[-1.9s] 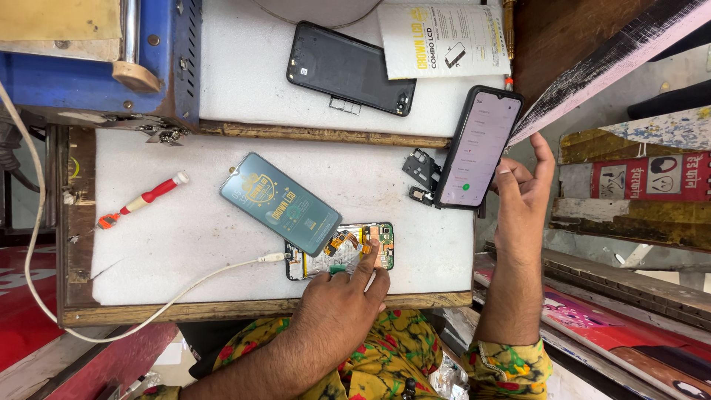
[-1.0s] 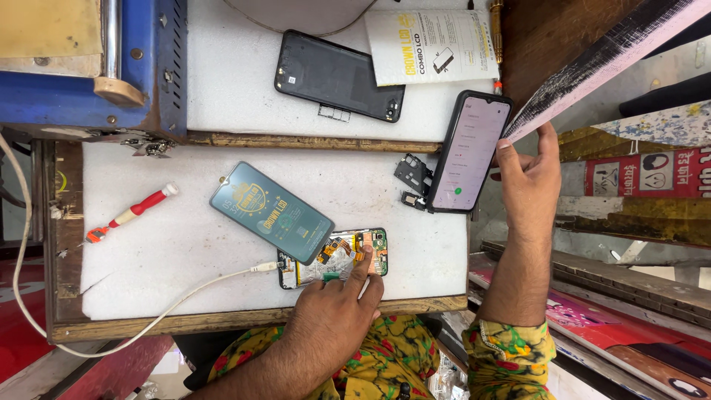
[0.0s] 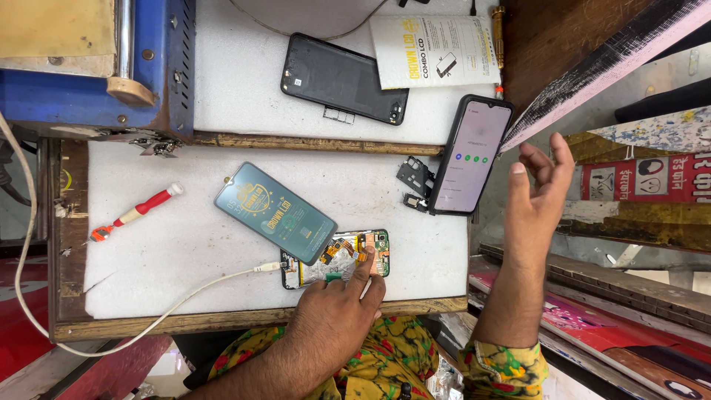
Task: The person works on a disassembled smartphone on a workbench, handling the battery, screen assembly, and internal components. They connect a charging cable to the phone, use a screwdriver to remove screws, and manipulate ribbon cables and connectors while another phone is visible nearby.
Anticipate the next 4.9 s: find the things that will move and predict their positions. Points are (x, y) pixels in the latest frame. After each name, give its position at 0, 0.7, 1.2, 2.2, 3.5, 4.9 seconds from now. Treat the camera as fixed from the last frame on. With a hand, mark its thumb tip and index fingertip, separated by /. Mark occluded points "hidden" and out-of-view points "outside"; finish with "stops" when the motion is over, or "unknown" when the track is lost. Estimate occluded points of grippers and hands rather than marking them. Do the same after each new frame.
left hand: (373, 320)/(369, 280) (374, 319)/(370, 279) (374, 318)/(369, 279) (374, 318)/(369, 278) (372, 316)/(371, 277) (263, 280)/(261, 260)
right hand: (520, 165)/(558, 135) (455, 185)/(538, 133) (488, 170)/(547, 136) (467, 190)/(538, 152) (388, 265)/(380, 248) (367, 269)/(370, 257)

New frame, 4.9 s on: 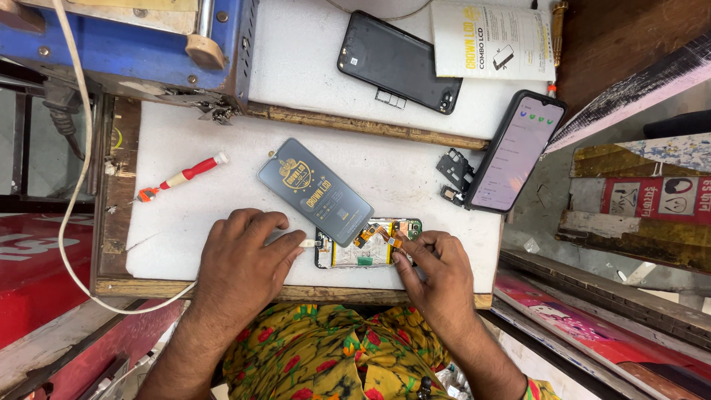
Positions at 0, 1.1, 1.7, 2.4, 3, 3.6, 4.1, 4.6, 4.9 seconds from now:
right hand: (399, 257)/(403, 245) (399, 258)/(404, 244) (397, 260)/(403, 241) (396, 261)/(404, 238) (396, 260)/(405, 240) (514, 214)/(551, 189) (520, 210)/(539, 185) (519, 204)/(531, 177) (522, 183)/(516, 167)

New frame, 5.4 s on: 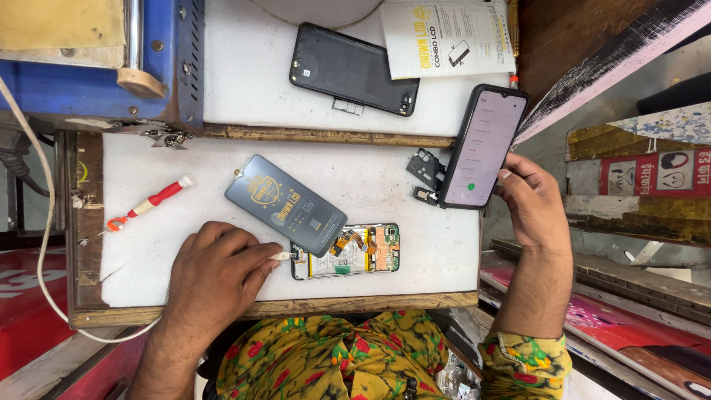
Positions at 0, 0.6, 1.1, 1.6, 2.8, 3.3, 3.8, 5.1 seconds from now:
right hand: (501, 172)/(493, 158) (500, 161)/(492, 160) (502, 176)/(493, 156) (495, 173)/(492, 157) (513, 158)/(496, 161) (495, 183)/(498, 155) (515, 161)/(497, 157) (481, 207)/(508, 158)

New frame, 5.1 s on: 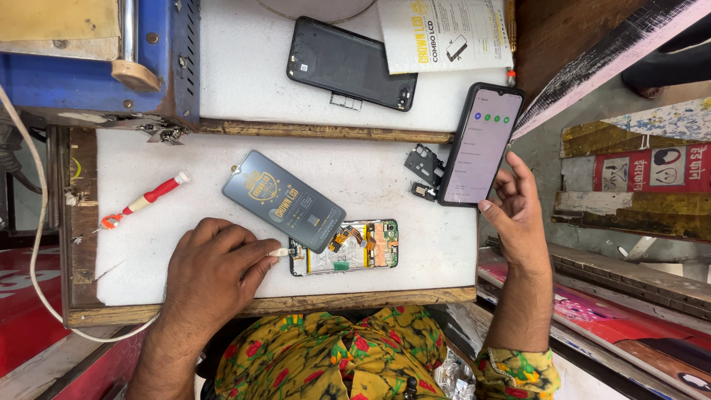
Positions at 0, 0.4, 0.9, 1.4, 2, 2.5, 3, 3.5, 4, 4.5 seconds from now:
white charging cable: (100, 340) (100, 341) (99, 342) (101, 343) (97, 344) (96, 344) (98, 346) (88, 348) stops
right hand: (480, 204)/(507, 155) (485, 199)/(508, 154) (489, 191)/(524, 152) (408, 273)/(400, 262) (385, 266)/(384, 237) (380, 263)/(378, 237) (379, 263)/(379, 237) (377, 263)/(377, 238) (379, 264)/(379, 239) (436, 233)/(408, 196)

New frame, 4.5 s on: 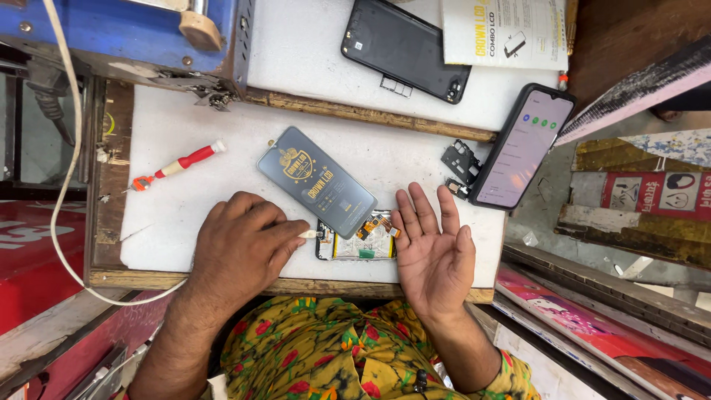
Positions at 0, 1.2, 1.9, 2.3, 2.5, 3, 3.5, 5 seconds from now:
black smartphone with lit screen: (521, 147) (521, 147) (521, 147) (521, 147) (521, 147) (521, 147) (521, 147) (541, 95)
right hand: (471, 229)/(444, 189) (463, 222)/(438, 190) (523, 221)/(535, 197) (543, 207)/(546, 188) (536, 205)/(571, 178) (554, 158)/(608, 145) (542, 131)/(636, 113) (506, 144)/(609, 89)

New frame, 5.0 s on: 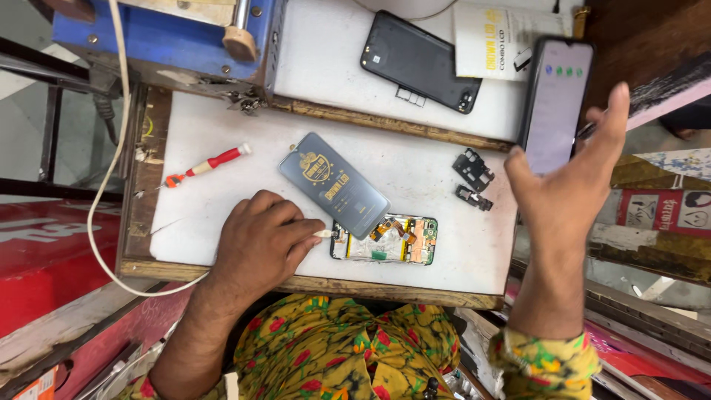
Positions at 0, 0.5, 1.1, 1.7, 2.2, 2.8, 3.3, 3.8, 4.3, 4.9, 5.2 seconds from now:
black smartphone with lit screen: (554, 108) (541, 87) stops
white charging cable: (142, 294) (145, 294) (143, 293) (138, 286) (138, 286) (106, 264) (100, 269) (103, 265) (110, 267) stops
left hand: (316, 244)/(321, 227) (319, 244)/(320, 227) (319, 246)/(321, 228) (239, 250)/(248, 236) (165, 259)/(156, 219) (330, 247)/(329, 218) (326, 237)/(328, 209) (326, 247)/(328, 229) (396, 259)/(413, 220) (400, 288)/(418, 250) (401, 289)/(416, 252)
right hand: (520, 155)/(622, 103) (482, 209)/(483, 192) (474, 223)/(458, 194) (470, 225)/(455, 197) (477, 238)/(468, 205) (370, 302)/(372, 255) (366, 304)/(368, 261) (375, 302)/(373, 268) (430, 262)/(432, 227) (421, 268)/(412, 212) (421, 263)/(408, 217)

